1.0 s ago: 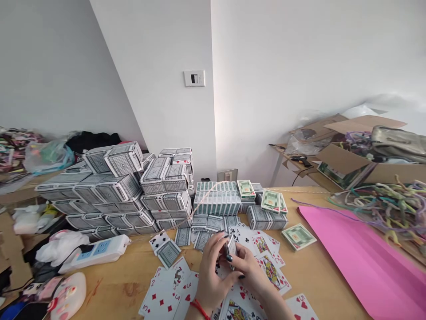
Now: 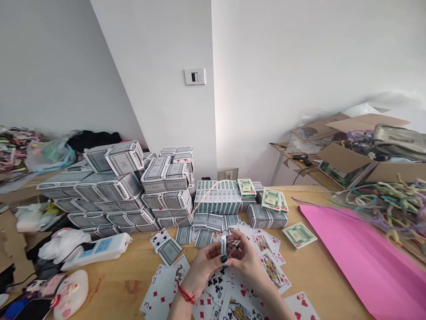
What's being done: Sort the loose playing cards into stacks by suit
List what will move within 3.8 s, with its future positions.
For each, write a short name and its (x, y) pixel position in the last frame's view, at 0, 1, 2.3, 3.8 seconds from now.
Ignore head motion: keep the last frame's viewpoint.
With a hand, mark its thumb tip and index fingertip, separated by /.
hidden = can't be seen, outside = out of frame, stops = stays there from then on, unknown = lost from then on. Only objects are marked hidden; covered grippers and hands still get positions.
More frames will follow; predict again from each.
left hand: (227, 256)/(233, 244) (234, 264)/(230, 241) (223, 259)/(222, 237) (219, 254)/(218, 237)
right hand: (225, 261)/(231, 233) (240, 250)/(238, 230) (232, 242)/(231, 257) (232, 246)/(223, 243)

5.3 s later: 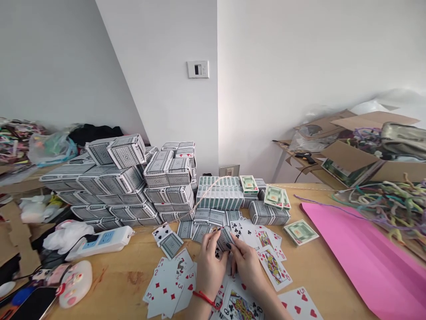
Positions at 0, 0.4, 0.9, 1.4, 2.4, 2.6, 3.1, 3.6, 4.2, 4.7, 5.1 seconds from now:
folded card square with grey patterned back: (225, 239) (229, 239) (222, 248) (224, 249) (206, 225) (201, 239) stops
black clubs playing card: hidden hidden hidden hidden hidden hidden (233, 237) (231, 243) (232, 244) (238, 250) (241, 251)
left hand: (221, 251)/(222, 233) (228, 251)/(224, 229) (224, 243)/(221, 245) (213, 237)/(208, 258) (204, 232)/(211, 241) (210, 235)/(215, 246) (222, 241)/(222, 255) (222, 246)/(225, 236) (221, 246)/(224, 244) (217, 240)/(219, 243) (223, 244)/(224, 238)
right hand: (230, 243)/(225, 237) (234, 240)/(233, 246) (226, 253)/(231, 257) (227, 254)/(231, 261) (238, 239)/(247, 224) (240, 241)/(246, 225) (239, 245)/(239, 227) (233, 252)/(232, 231) (232, 250)/(232, 232) (237, 243)/(239, 228) (247, 235)/(246, 232)

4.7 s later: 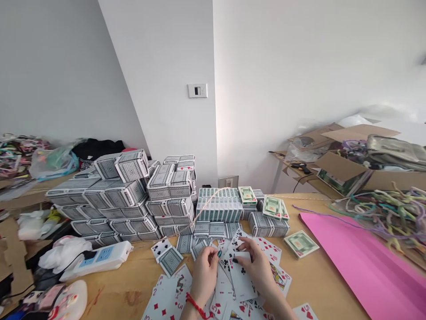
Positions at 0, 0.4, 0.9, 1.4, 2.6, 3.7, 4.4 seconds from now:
black clubs playing card: (240, 264) (243, 265) (240, 261) (238, 273) (236, 257) stops
red king playing card: (230, 259) (234, 256) (228, 249) (228, 258) (224, 254) (222, 253) (225, 256)
left hand: (218, 253)/(220, 257) (224, 258)/(225, 251) (220, 250)/(223, 260) (225, 254)/(229, 257) (225, 252)/(219, 268) (221, 250)/(224, 260) (226, 251)/(232, 251)
right hand: (239, 257)/(240, 240) (248, 248)/(247, 245) (247, 246)/(247, 251) (239, 253)/(239, 251) (240, 251)/(242, 262) stops

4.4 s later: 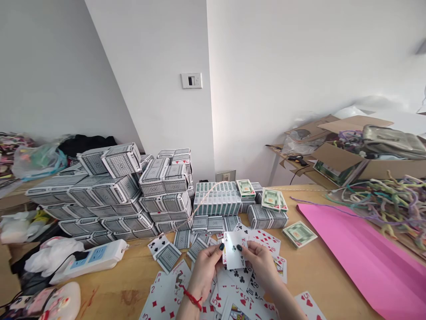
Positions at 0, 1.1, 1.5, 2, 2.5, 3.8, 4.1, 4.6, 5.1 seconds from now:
red king playing card: (224, 250) (244, 247) (243, 246) (247, 243) (246, 243) (241, 247) (243, 245) (243, 246) (243, 249)
left hand: (225, 245)/(232, 244) (227, 246)/(230, 253) (226, 244)/(225, 258) (232, 249)/(237, 244) (231, 249)/(231, 254) (222, 246)/(219, 266) (222, 246)/(223, 261) (223, 248)/(216, 264) (222, 249)/(215, 265)

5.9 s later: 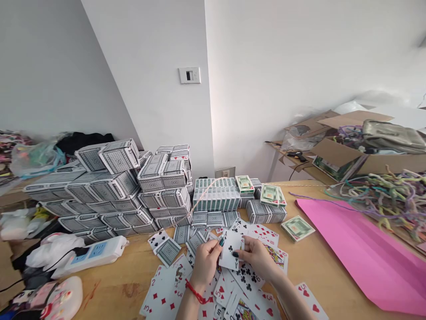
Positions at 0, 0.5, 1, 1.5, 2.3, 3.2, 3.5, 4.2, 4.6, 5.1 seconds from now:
black clubs playing card: (230, 250) (229, 250) (228, 245) (234, 252) (234, 248) (222, 262) (232, 245) (233, 245) (233, 250) (232, 255)
left hand: (222, 243)/(214, 257) (222, 243)/(215, 258) (222, 241)/(219, 257) (230, 249)/(234, 254) (227, 245)/(225, 262) (221, 235)/(217, 250) (223, 237)/(229, 235) (227, 242)/(231, 246) (228, 242)/(231, 248) (225, 243)/(227, 249)
right hand: (233, 250)/(237, 252) (232, 250)/(238, 252) (235, 244)/(239, 253) (235, 244)/(242, 255) (237, 245)/(242, 249) (228, 255)/(235, 263) (238, 240)/(240, 246) (241, 238)/(240, 245) (241, 238)/(242, 246) (240, 242)/(238, 244)

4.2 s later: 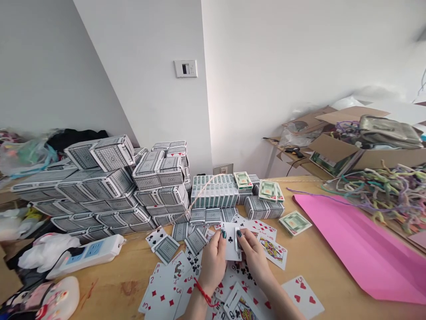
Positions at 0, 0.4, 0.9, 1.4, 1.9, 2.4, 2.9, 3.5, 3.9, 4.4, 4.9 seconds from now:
black clubs playing card: (231, 242) (231, 246) (231, 251) (232, 255) (237, 265) (233, 258) (231, 254) (231, 248) (227, 249) (231, 243) (231, 245)
left hand: (226, 238)/(229, 242) (226, 239)/(230, 244) (224, 240)/(226, 245) (222, 243)/(225, 246) (226, 250)/(230, 255) (228, 246)/(229, 244) (228, 239)/(226, 249) (229, 243)/(226, 257) (221, 236)/(224, 240) (220, 235)/(226, 235) (223, 238)/(229, 239)
right hand: (239, 234)/(238, 241) (240, 235)/(241, 242) (238, 238)/(236, 241) (238, 241)/(235, 243) (236, 241)/(238, 250) (233, 241)/(236, 252) (235, 239)/(240, 252) (237, 234)/(233, 232) (233, 240)/(232, 244) (238, 235)/(237, 240) (240, 236)/(239, 239)

